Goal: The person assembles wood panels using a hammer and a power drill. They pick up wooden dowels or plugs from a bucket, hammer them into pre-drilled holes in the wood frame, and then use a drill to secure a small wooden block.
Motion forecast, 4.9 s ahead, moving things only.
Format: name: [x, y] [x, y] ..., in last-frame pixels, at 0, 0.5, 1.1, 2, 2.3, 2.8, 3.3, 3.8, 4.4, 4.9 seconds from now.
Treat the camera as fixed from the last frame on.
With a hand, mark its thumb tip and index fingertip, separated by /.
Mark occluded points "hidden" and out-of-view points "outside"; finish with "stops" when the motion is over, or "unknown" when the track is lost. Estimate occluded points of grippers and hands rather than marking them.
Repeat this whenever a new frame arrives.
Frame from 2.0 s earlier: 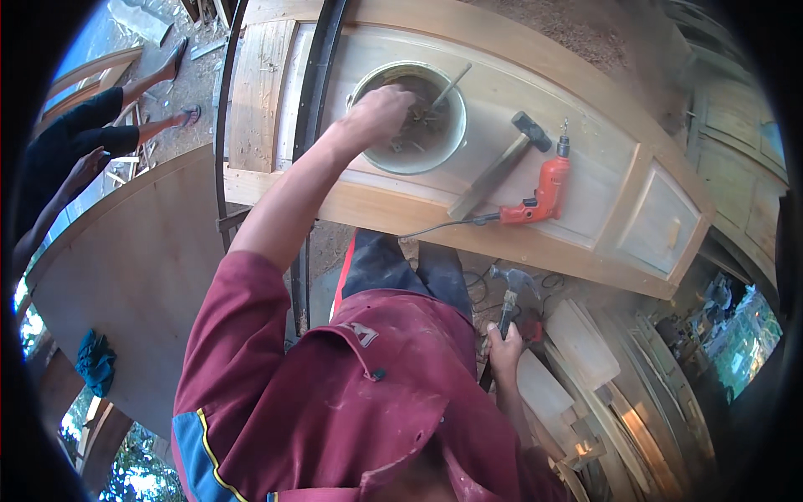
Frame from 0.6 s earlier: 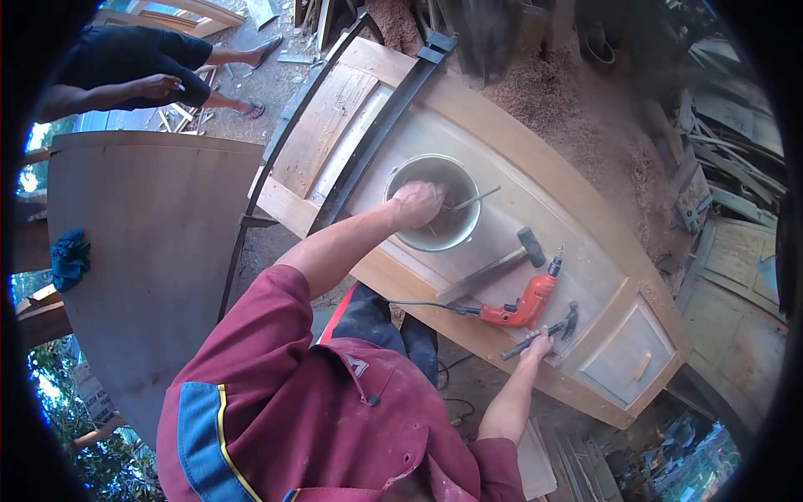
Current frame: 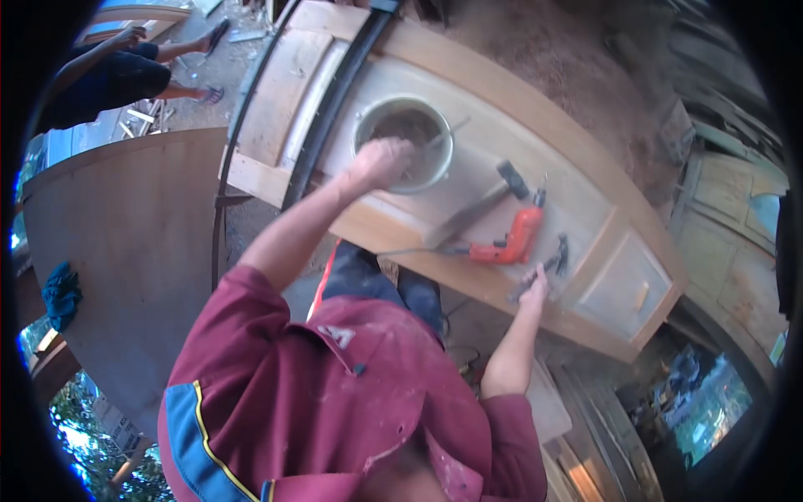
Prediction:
small paint bucket: [403, 143] [446, 142] [602, 215] [582, 263] stops
claw hammer: [541, 272] [521, 298] [529, 313] [532, 295] stops
wooden-handled sledge hammer: [483, 203] [483, 203] [483, 203] [483, 203] [483, 203] [483, 203] [489, 214] [486, 208] [410, 102] [385, 76]
small wooden block: [640, 296] [640, 296] [640, 296] [640, 296] [644, 302] [622, 334] [348, 58] [337, 34] [346, 28] [345, 29]
left hand: [416, 180]/[416, 174] [410, 157]/[406, 133] [571, 210]/[577, 186] [572, 249]/[572, 220] [580, 255]/[581, 226] [594, 344]/[607, 302] [376, 78]/[386, 67] [369, 49]/[374, 40] stops
right hand: [547, 281]/[543, 287] [519, 293]/[518, 295] [525, 305]/[522, 308] [629, 304]/[638, 302] [637, 299]/[641, 298] [587, 320]/[592, 306] [470, 214]/[496, 223] [480, 203]/[490, 203] [397, 113]/[410, 115] [370, 87]/[385, 85]

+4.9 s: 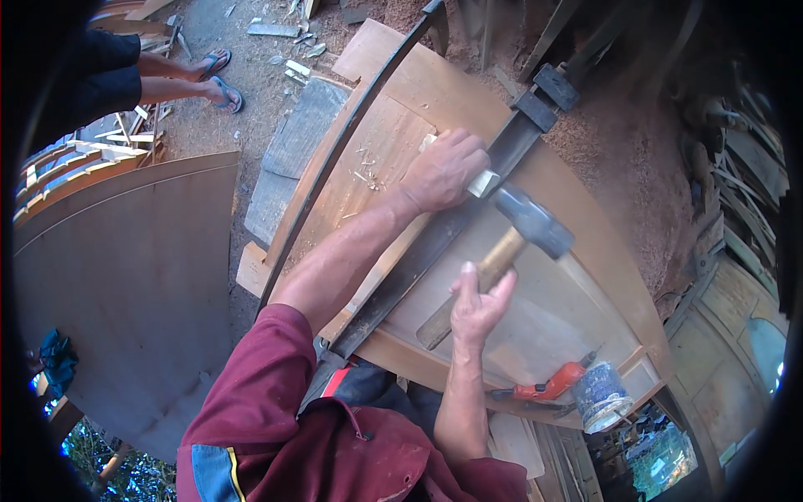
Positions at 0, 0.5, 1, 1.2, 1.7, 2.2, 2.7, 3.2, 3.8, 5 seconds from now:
wooden-handled sledge hammer: [498, 261] [529, 305] [514, 270] [514, 264] [537, 308] [555, 301] [525, 279] [496, 256] [541, 273] [538, 57]
small wooden block: [460, 166] [460, 165] [464, 167] [458, 166] [456, 163] [454, 172] [454, 169] [452, 169] [454, 178] [380, 166]
left hand: [477, 179]/[483, 166] [476, 180]/[482, 167] [477, 182]/[483, 169] [475, 181]/[480, 169] [476, 184]/[482, 174] [484, 190]/[491, 178] [476, 189]/[480, 179] [476, 190]/[479, 179] [464, 185]/[472, 173] [415, 183]/[421, 163]
right hand: [472, 263]/[489, 260] [497, 282]/[512, 284] [490, 268]/[508, 269] [484, 267]/[503, 263] [510, 305]/[528, 298] [533, 299]/[549, 287] [501, 273]/[519, 267] [478, 266]/[494, 264] [516, 273]/[527, 264] [544, 68]/[549, 69]

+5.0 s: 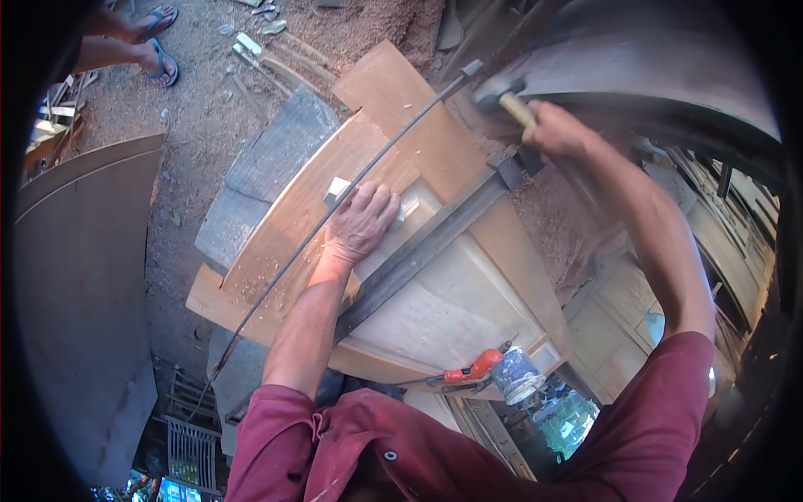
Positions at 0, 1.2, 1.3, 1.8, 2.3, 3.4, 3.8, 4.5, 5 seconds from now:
wooden-handled sledge hammer: [519, 113] [459, 312] [459, 311] [470, 307] [274, 410] [243, 384] [241, 368] [438, 347] [534, 136]
small wooden block: [364, 201] [360, 236] stops
long thin metal bar clamp: [270, 289] [270, 289] [270, 289] [207, 319] [232, 310] [237, 304] [247, 278] [252, 297] [252, 297]
left hand: [386, 212]/[394, 194] [350, 296]/[362, 276] [306, 328]/[301, 319] [202, 377]/[201, 372] [196, 392]/[203, 394] [196, 389]/[198, 388] [194, 386]/[196, 383] [340, 212]/[332, 187] [355, 215]/[338, 183]
right hand: [526, 132]/[528, 130] [455, 318]/[468, 311] [456, 314]/[471, 307] [458, 308]/[462, 301] [274, 414]/[276, 398] [240, 385]/[242, 367] [245, 376]/[242, 355] [426, 357]/[428, 340] [536, 155]/[544, 141]

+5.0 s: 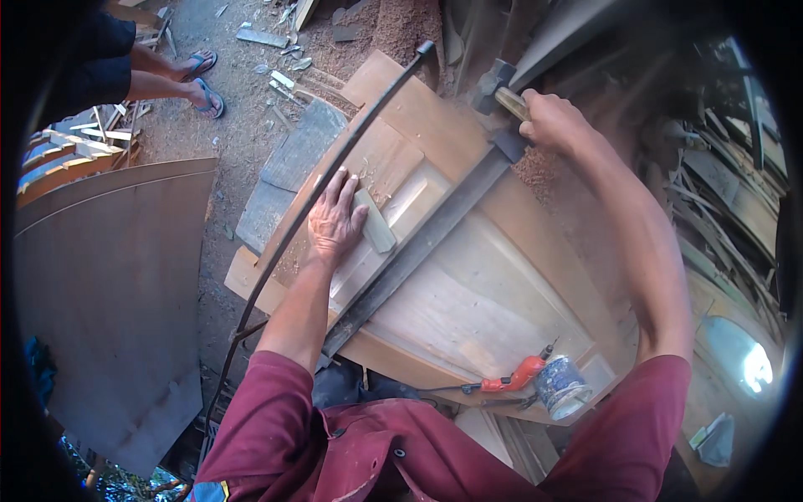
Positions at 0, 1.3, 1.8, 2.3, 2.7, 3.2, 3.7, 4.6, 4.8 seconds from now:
wooden-handled sledge hammer: [516, 107] [502, 97] [469, 326] [458, 331] stops
orange power drill: [524, 373] [524, 373] [524, 373] [522, 384] [525, 367] [583, 388] [502, 145] [467, 117] [462, 120]
left hand: [369, 204]/[354, 178] [378, 217]/[363, 186] [355, 198]/[355, 175] [360, 211]/[349, 183] [338, 247]/[333, 225] [372, 187]/[361, 164] [382, 198]/[369, 169] stops
right hand: [525, 126]/[532, 114] [508, 122]/[506, 107] [458, 328]/[474, 315] [507, 380]/[512, 376] [512, 377]/[515, 368] [575, 417]/[592, 392] [513, 175]/[529, 123] [479, 145]/[478, 84] [478, 147]/[476, 85]

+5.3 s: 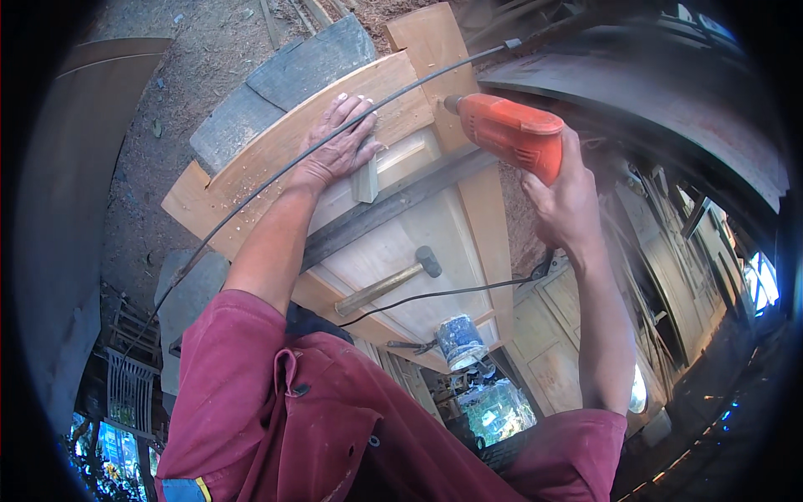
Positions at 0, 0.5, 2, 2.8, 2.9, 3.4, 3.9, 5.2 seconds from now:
orange power drill: [514, 136] [506, 134] [635, 186] [540, 115] [523, 109] [512, 94] [514, 97] [516, 87]
long thin metal bar clamp: [226, 218] [226, 218] [226, 218] [243, 263] stops
left hand: [378, 145]/[373, 114] [376, 145]/[375, 112] [330, 192]/[321, 162] [327, 206]/[304, 207] stops
right hand: [526, 169]/[550, 115] [520, 174]/[541, 117] [641, 241]/[663, 201] [548, 134]/[561, 110] [534, 128]/[549, 105] [516, 120]/[536, 100] [517, 120]/[540, 97] [517, 102]/[548, 94]

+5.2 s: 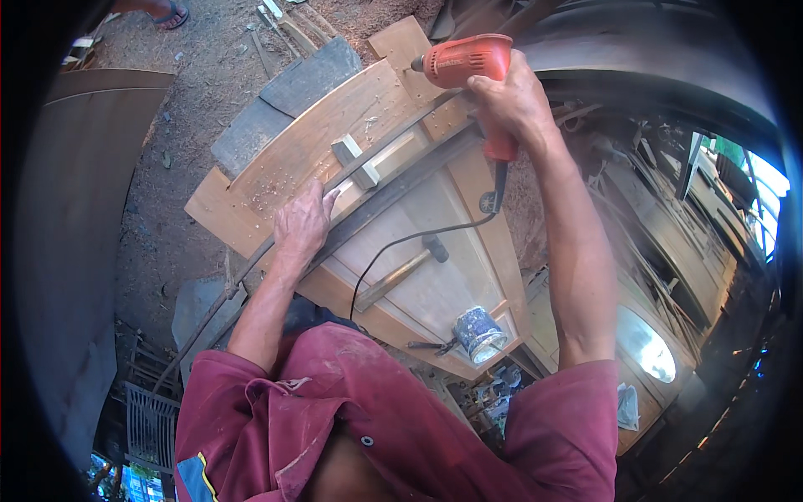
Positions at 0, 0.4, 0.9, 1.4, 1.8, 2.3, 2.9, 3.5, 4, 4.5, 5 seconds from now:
orange power drill: [472, 65] [461, 64] [457, 68] [448, 67] [455, 69] [566, 194] [465, 378] [460, 361] hidden hidden hidden
long thin metal bar clamp: [261, 251] [261, 252] [262, 251] [262, 249] [262, 251] [269, 232] [227, 271] stops
left hand: [336, 194]/[316, 200] [335, 195]/[316, 199] [336, 197]/[318, 201] [335, 196]/[318, 200] [336, 199]/[318, 202] [329, 186]/[310, 190] [350, 236]/[354, 216] [333, 329]/[322, 319] [343, 332]/[327, 324] [341, 330]/[329, 319] [308, 335]/[302, 327]
right hand: [475, 76]/[499, 67] [469, 77]/[493, 65] [463, 85]/[484, 70] [457, 84]/[475, 61] [466, 87]/[478, 58] [577, 234]/[565, 206] [463, 403]/[455, 383] [453, 370]/[457, 362] [472, 304]/[470, 302] [467, 307]/[469, 301] [425, 338]/[431, 328]

